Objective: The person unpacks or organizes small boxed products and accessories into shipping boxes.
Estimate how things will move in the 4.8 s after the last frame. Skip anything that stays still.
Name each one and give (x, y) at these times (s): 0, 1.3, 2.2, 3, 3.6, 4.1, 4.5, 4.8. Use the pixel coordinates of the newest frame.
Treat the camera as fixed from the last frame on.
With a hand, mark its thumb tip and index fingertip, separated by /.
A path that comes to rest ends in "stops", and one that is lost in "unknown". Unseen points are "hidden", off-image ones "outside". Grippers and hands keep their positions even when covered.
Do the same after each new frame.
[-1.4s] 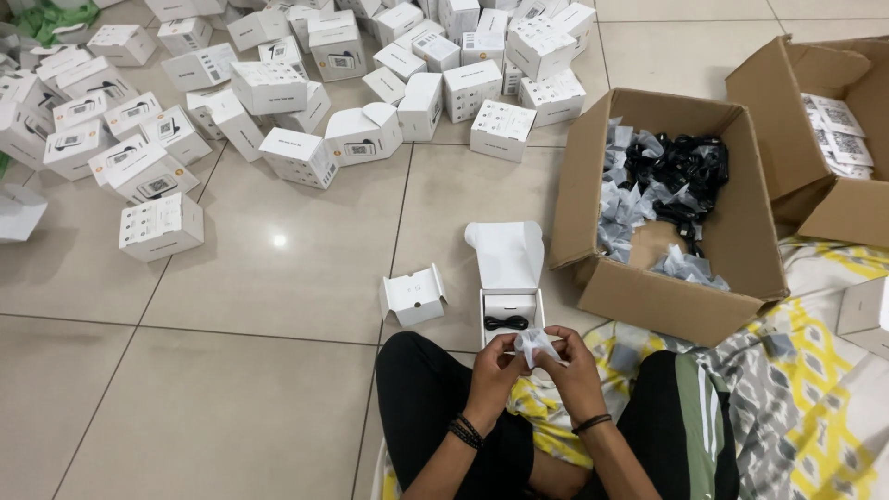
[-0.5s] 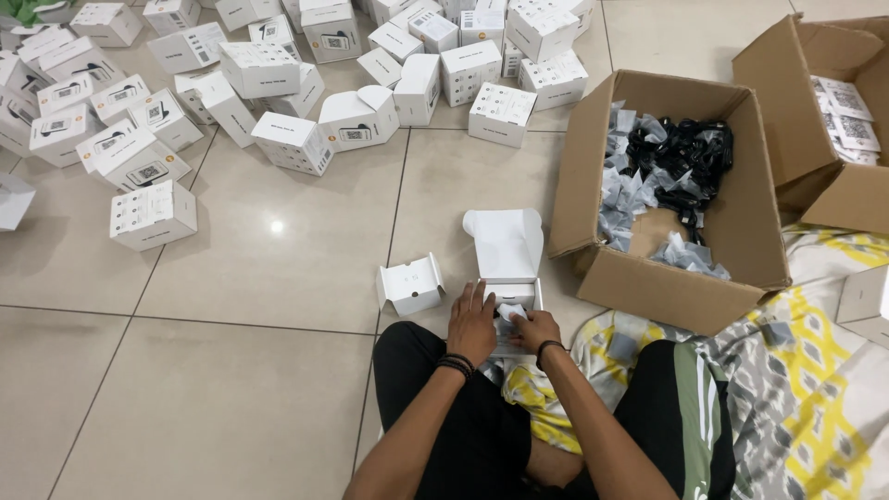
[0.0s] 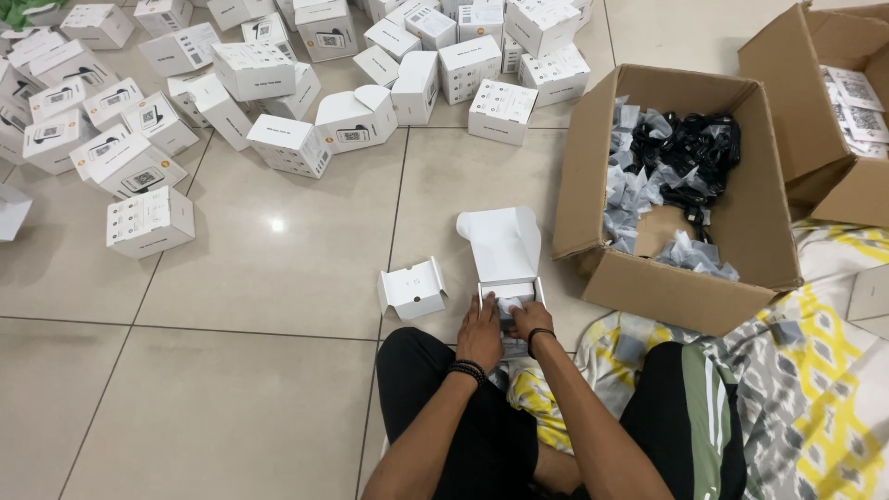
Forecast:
white product box: (510, 300) (504, 290) stops
white cardboard insert: (413, 289) (413, 289) (425, 274) (501, 298) (503, 299) (504, 302) (508, 302) (505, 290)
left hand: (491, 337)/(493, 303) (488, 337)/(488, 313) (408, 307)/(397, 281) (468, 314)/(470, 291) (479, 311)/(475, 303) (483, 313)/(479, 298) (487, 302)/(494, 296) (484, 306)/(494, 289)
right hand: (510, 306)/(512, 313) (512, 305)/(514, 301) (446, 291)/(455, 264) (527, 305)/(534, 284) (529, 314)/(534, 293) (526, 323)/(537, 290) stops

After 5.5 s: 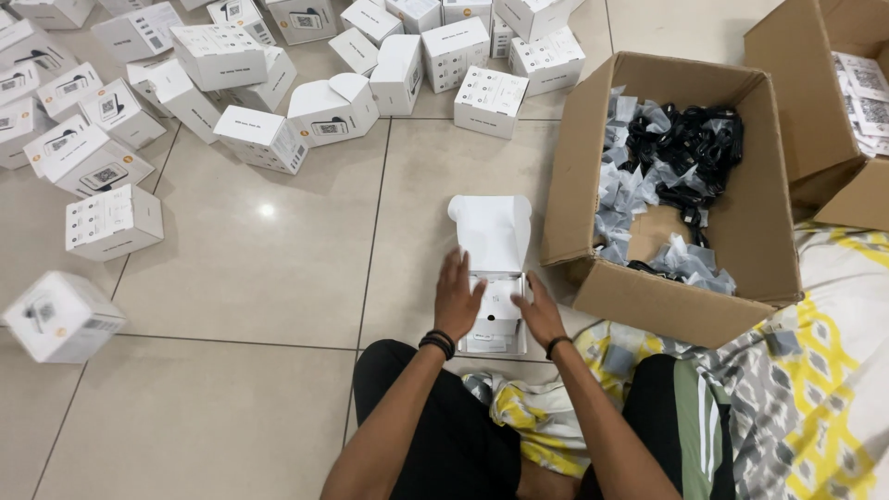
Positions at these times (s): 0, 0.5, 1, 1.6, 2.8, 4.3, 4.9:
white product box: (493, 297) (494, 282) (498, 317) (495, 327) (509, 337) (778, 345) outside
left hand: (485, 282)/(464, 252) (436, 234)/(462, 243) (451, 276)/(466, 277) (467, 325)/(463, 310) (466, 312)/(472, 302) (744, 358)/(749, 306) (815, 346)/(810, 306)
right hand: (514, 295)/(531, 272) (552, 234)/(530, 238) (548, 266)/(523, 273) (530, 322)/(532, 308) (558, 311)/(546, 297) (816, 427)/(797, 382) outside

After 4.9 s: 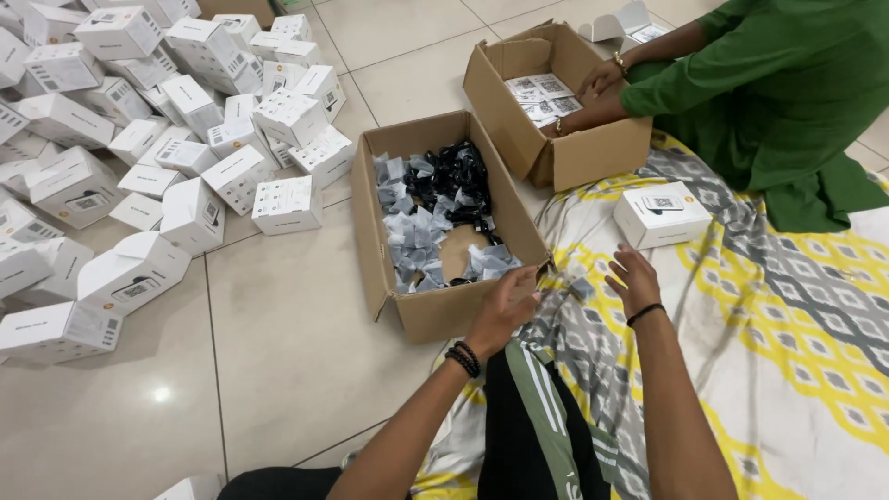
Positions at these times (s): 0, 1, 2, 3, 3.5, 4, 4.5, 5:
white product box: (192, 490) outside (349, 383) (369, 393) (369, 379) (367, 374) (362, 380) (368, 385)
left hand: (538, 297)/(531, 270) outside (328, 433)/(330, 394) (331, 412)/(330, 413) (328, 411)/(316, 400) (385, 446)/(360, 404) (356, 448)/(353, 409) (352, 456)/(346, 422)
right hand: (626, 254)/(624, 245) outside (354, 391)/(368, 352) (395, 388)/(401, 371) (394, 386)/(401, 384) (399, 393)/(413, 395) (381, 414)/(387, 410) (392, 437)/(404, 412)

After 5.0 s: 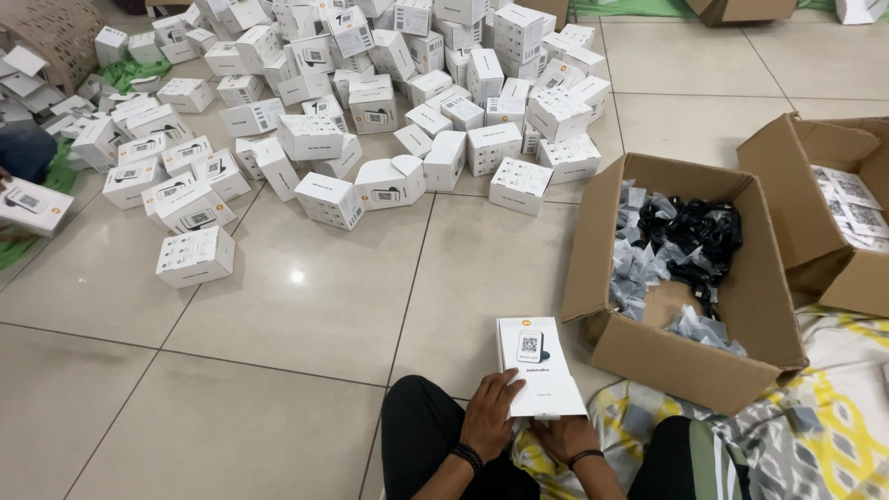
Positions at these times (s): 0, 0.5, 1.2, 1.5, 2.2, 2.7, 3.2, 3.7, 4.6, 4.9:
white product box: (538, 364) (533, 353) (529, 354) (528, 352) (524, 354) stops
white cardboard insert: hidden (529, 368) (529, 368) (532, 366) (531, 372) (497, 308) (444, 348) (431, 352) stops
left hand: (509, 413)/(519, 381) (512, 330)/(498, 304) (504, 326)/(522, 292) (526, 373)/(523, 346) (522, 380)/(520, 347) (494, 321)/(473, 283) (455, 346)/(437, 320) (629, 337)/(627, 309) (659, 321)/(636, 284) (647, 312)/(625, 302)
right hand: (528, 422)/(544, 408) (531, 417)/(529, 390) (531, 417)/(532, 411) (532, 416)/(530, 409) (530, 422)/(527, 417) (526, 422)/(525, 419) (526, 426)/(525, 409) (670, 320)/(672, 316) (664, 284)/(656, 288) (665, 268)/(655, 275)

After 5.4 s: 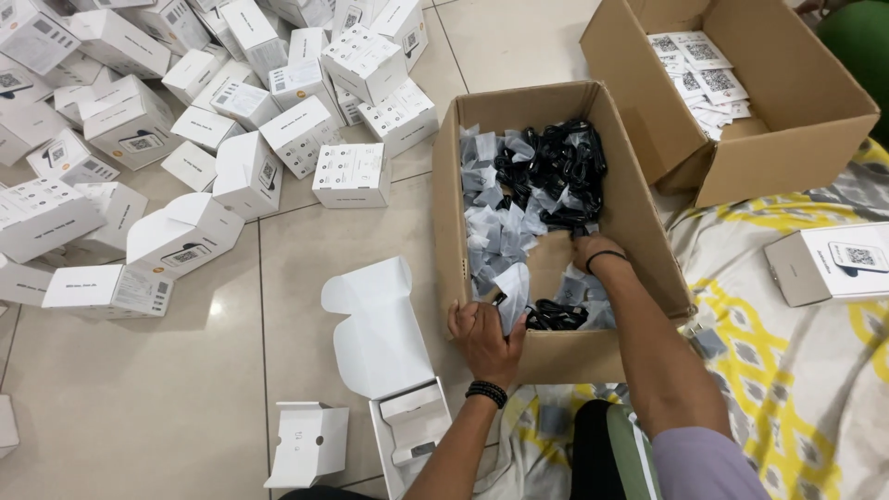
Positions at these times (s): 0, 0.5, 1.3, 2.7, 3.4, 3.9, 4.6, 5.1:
white product box: (408, 414) (408, 414) (408, 414) (408, 414) (408, 414) (408, 414) (427, 421) (425, 419)
small plastic-wrapped accessory: (511, 293) (525, 295) (518, 294) (400, 481) outside outside (435, 429) (430, 423)
left hand: (527, 314)/(498, 313) (533, 313)/(508, 297) (529, 312)/(504, 311) (427, 491)/(413, 478) (392, 480)/(405, 487) (411, 468)/(418, 477) (421, 478)/(409, 432) (420, 477)/(409, 433)
right hand: (578, 257)/(573, 247) (574, 265)/(575, 245) (585, 258)/(588, 256) (416, 479)/(414, 462) outside/(427, 490) outside/(422, 470) (440, 418)/(445, 426) (437, 406)/(439, 414)

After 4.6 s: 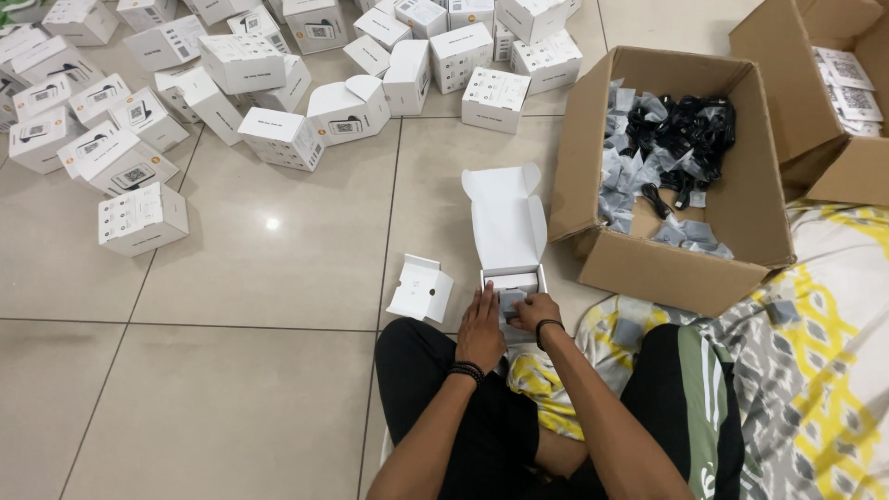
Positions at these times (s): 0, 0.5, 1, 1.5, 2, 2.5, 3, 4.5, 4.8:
white product box: (513, 287) (510, 286) (511, 282) (509, 283) (509, 283) (509, 283) (509, 283) (505, 281) (506, 270)
white cardboard insert: (421, 289) (421, 289) (421, 289) (417, 289) (421, 269) (511, 290) (511, 298) (505, 274) (505, 274)
left hand: (494, 332)/(494, 293) (492, 332)/(492, 295) (494, 331)/(492, 294) (409, 303)/(372, 297) (407, 288)/(375, 283) (481, 299)/(480, 287) (485, 308)/(481, 299) (463, 218)/(465, 227) (447, 227)/(472, 227)
right hand: (513, 301)/(514, 311) (513, 291)/(512, 299) (512, 294)/(519, 284) (436, 275)/(432, 256) (452, 256)/(452, 244) (545, 291)/(552, 277) (539, 304)/(544, 290) (554, 220)/(532, 228) (572, 225)/(536, 231)

